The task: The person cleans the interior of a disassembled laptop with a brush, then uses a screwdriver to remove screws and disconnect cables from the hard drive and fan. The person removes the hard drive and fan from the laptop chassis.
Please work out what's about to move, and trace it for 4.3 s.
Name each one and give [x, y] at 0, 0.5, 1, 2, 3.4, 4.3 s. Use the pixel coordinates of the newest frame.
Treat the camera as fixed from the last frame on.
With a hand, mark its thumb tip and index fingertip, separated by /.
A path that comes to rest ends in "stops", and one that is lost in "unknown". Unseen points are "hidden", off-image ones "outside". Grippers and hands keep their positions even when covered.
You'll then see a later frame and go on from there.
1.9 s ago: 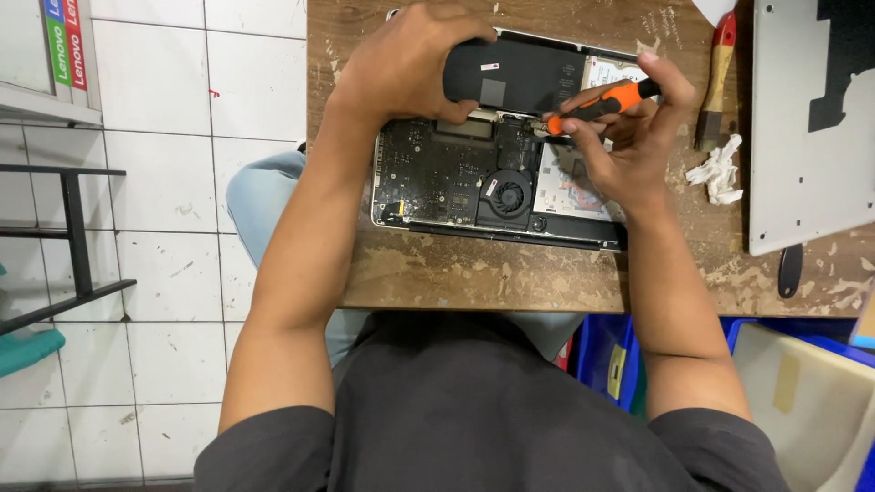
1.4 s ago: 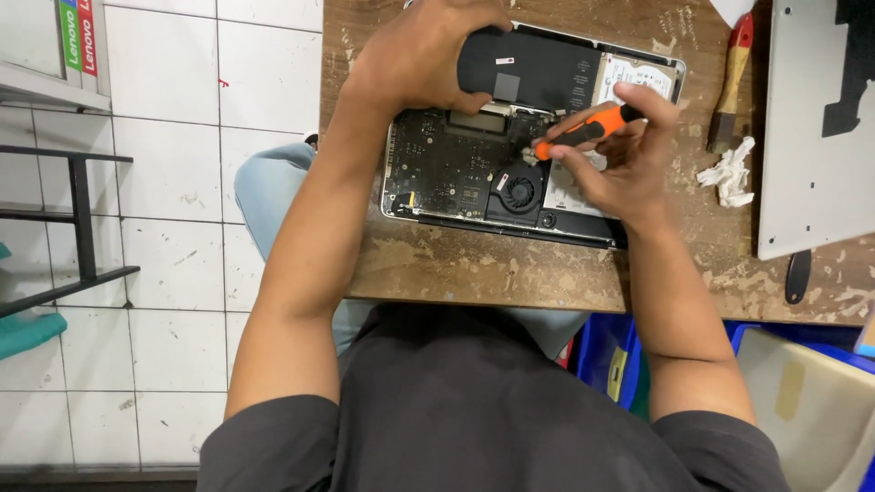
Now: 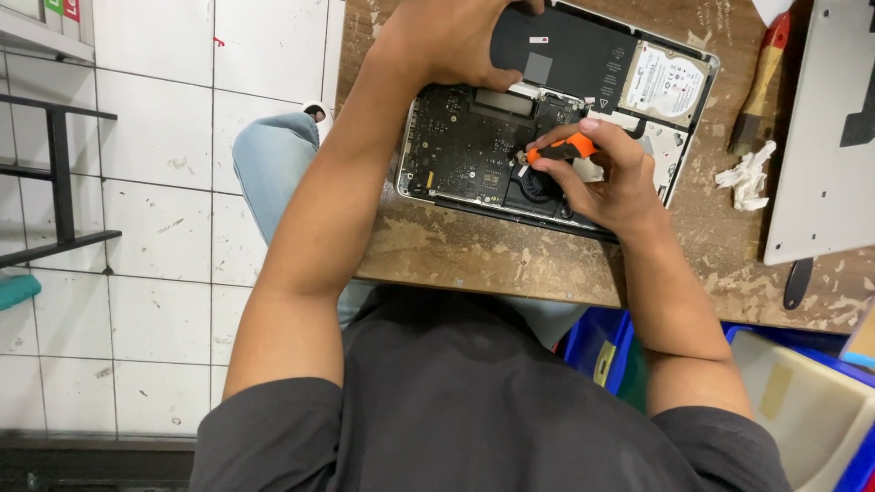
orange and black screwdriver: [563, 148] [559, 156] [731, 69] [666, 82] [796, 85] [666, 142]
right hand: [539, 165]/[582, 125] [535, 173]/[578, 136] [716, 57]/[787, 2] [610, 109]/[658, 45] [799, 59]/[788, 72] [642, 139]/[632, 129]

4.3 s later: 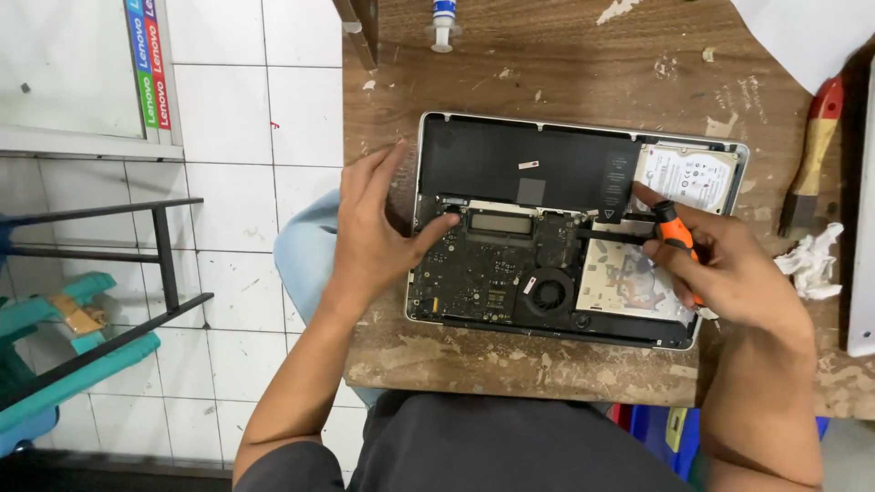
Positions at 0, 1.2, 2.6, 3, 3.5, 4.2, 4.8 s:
orange and black screwdriver: [680, 250] [709, 240] [798, 199] [711, 211] [646, 213] [693, 225] [690, 228]
left hand: [455, 217]/[407, 143] [433, 204]/[482, 137] [447, 208]/[494, 118] [453, 215]/[497, 130] [444, 220]/[491, 141] [464, 221]/[492, 139] [498, 229]/[510, 148]
right hand: [652, 248]/[642, 233] [674, 229]/[636, 183] [781, 179]/[755, 149] [664, 211]/[676, 181] [610, 225]/[629, 181] [637, 223]/[653, 174] [642, 220]/[652, 174]

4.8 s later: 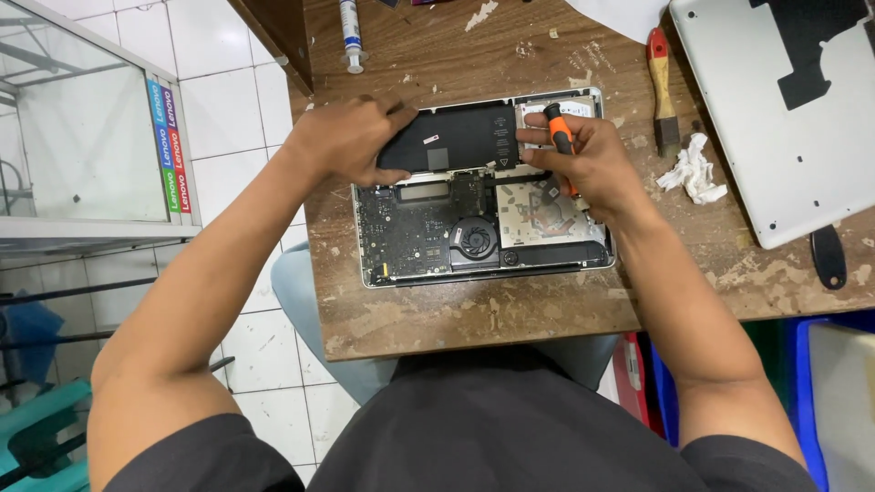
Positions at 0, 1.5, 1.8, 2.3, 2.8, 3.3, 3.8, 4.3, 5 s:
orange and black screwdriver: [569, 157] [529, 161] [530, 157] [540, 147] [546, 149] [636, 135] [632, 153] stops
black hard drive ribbon cable: [522, 178] [522, 178] [522, 178] [522, 178] [522, 178] [522, 178] [522, 178] [532, 156] [525, 156]
left hand: [409, 182]/[410, 123] [408, 183]/[409, 109] [403, 180]/[409, 108] [407, 177]/[410, 108] [408, 178]/[410, 112] [441, 186]/[430, 126] [504, 170]/[497, 169] [507, 149]/[505, 153] [496, 159]/[497, 150]
right hand: [527, 158]/[529, 124] [508, 155]/[527, 154] [507, 154]/[524, 149] [505, 161]/[537, 132] [513, 159]/[517, 154] [600, 128]/[613, 142] [601, 162]/[617, 161] [602, 151]/[621, 128] [610, 148]/[627, 129]

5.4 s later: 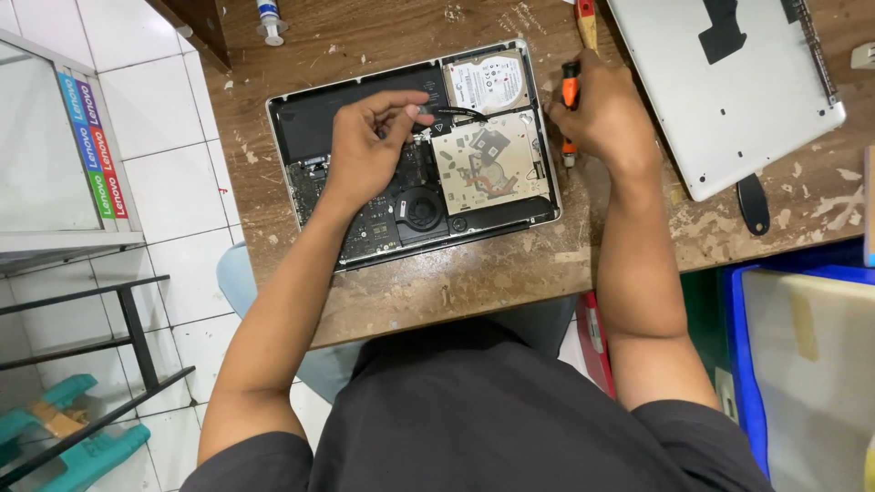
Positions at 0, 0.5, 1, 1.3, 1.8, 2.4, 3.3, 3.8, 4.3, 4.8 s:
orange and black screwdriver: [570, 109] [569, 123] [560, 105] [554, 93] stops
black hard drive ribbon cable: [459, 111] [460, 111] [460, 115] [462, 135] [460, 139] [515, 98] [500, 107] [497, 105] [457, 150] [452, 155]
left hand: [417, 110]/[429, 97] [415, 116]/[432, 105] [431, 127]/[435, 112] [435, 149]/[440, 138] [419, 159]/[421, 138] [393, 152]/[391, 129] [425, 167]/[422, 156] [418, 165]/[424, 147] [417, 158]/[421, 148] [433, 167]/[436, 140]
right hand: [553, 105]/[559, 85] [553, 118]/[566, 80] [491, 116]/[483, 95] [467, 146]/[453, 129] [467, 150]/[456, 134] [503, 95]/[507, 104] [487, 92]/[488, 90] [484, 98]/[487, 95] [463, 147]/[462, 138] [467, 147]/[463, 142]

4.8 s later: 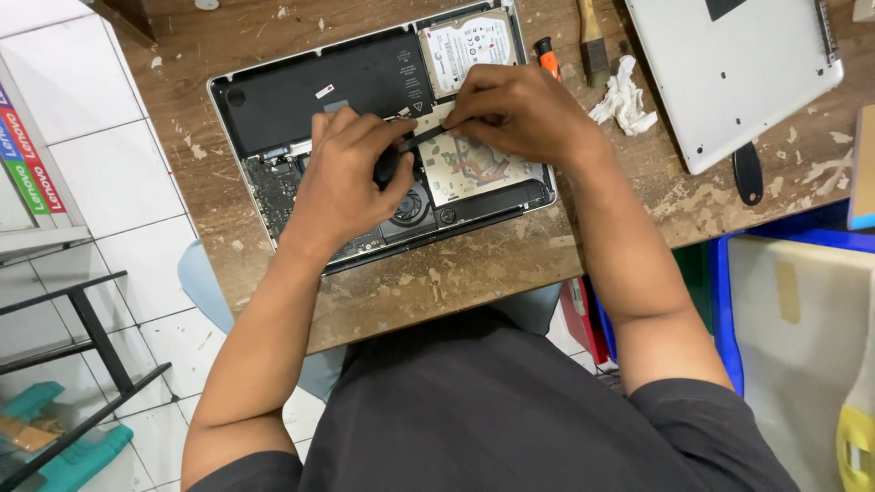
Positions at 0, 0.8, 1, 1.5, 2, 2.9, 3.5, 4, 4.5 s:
black hard drive ribbon cable: [431, 134] [447, 125] [441, 125] [444, 106] [437, 103] [430, 106] [443, 109] [411, 141] [411, 141]
left hand: [415, 157]/[415, 125] [406, 138]/[410, 126] [407, 136]/[409, 124] [406, 129]/[404, 118] [408, 131]/[403, 114] [415, 210]/[428, 227] [418, 211]/[433, 223] [351, 163]/[373, 151] [348, 139]/[349, 139]
right hand: [451, 130]/[446, 125] [449, 129]/[443, 115] [452, 127]/[446, 108] [466, 90]/[460, 88] [468, 80]/[464, 73] [468, 87]/[464, 80] [468, 99]/[464, 99] [443, 157]/[440, 146] [417, 241]/[387, 175]

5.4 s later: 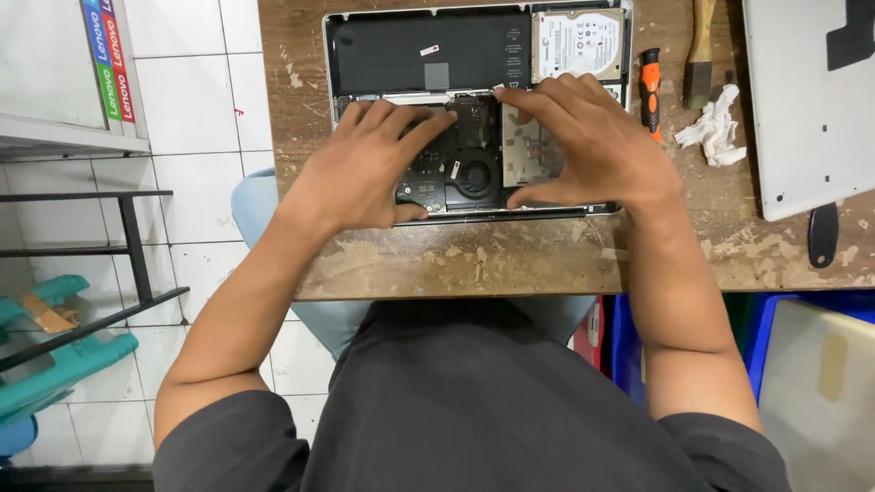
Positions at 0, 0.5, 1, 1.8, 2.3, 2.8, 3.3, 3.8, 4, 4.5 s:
black cooling fan: [474, 176] [474, 176] [474, 176] [476, 175] [483, 166] [479, 115] [483, 171] [482, 168] [480, 162] [483, 146]
left hand: [422, 219]/[450, 115] [422, 221]/[453, 113] [426, 219]/[450, 119] [428, 216]/[443, 123] [443, 212]/[441, 121] [460, 136]/[452, 117] [444, 121]/[444, 98] [439, 136]/[434, 115] [446, 143]/[444, 121] [457, 123]/[457, 122]
right hand: [512, 210]/[502, 97] [516, 208]/[499, 94] [493, 220]/[468, 127] [486, 216]/[476, 123] [486, 203]/[482, 146] [498, 115]/[486, 119] [503, 202]/[496, 167] [492, 202]/[478, 149] [497, 188]/[478, 152] [503, 148]/[480, 129]

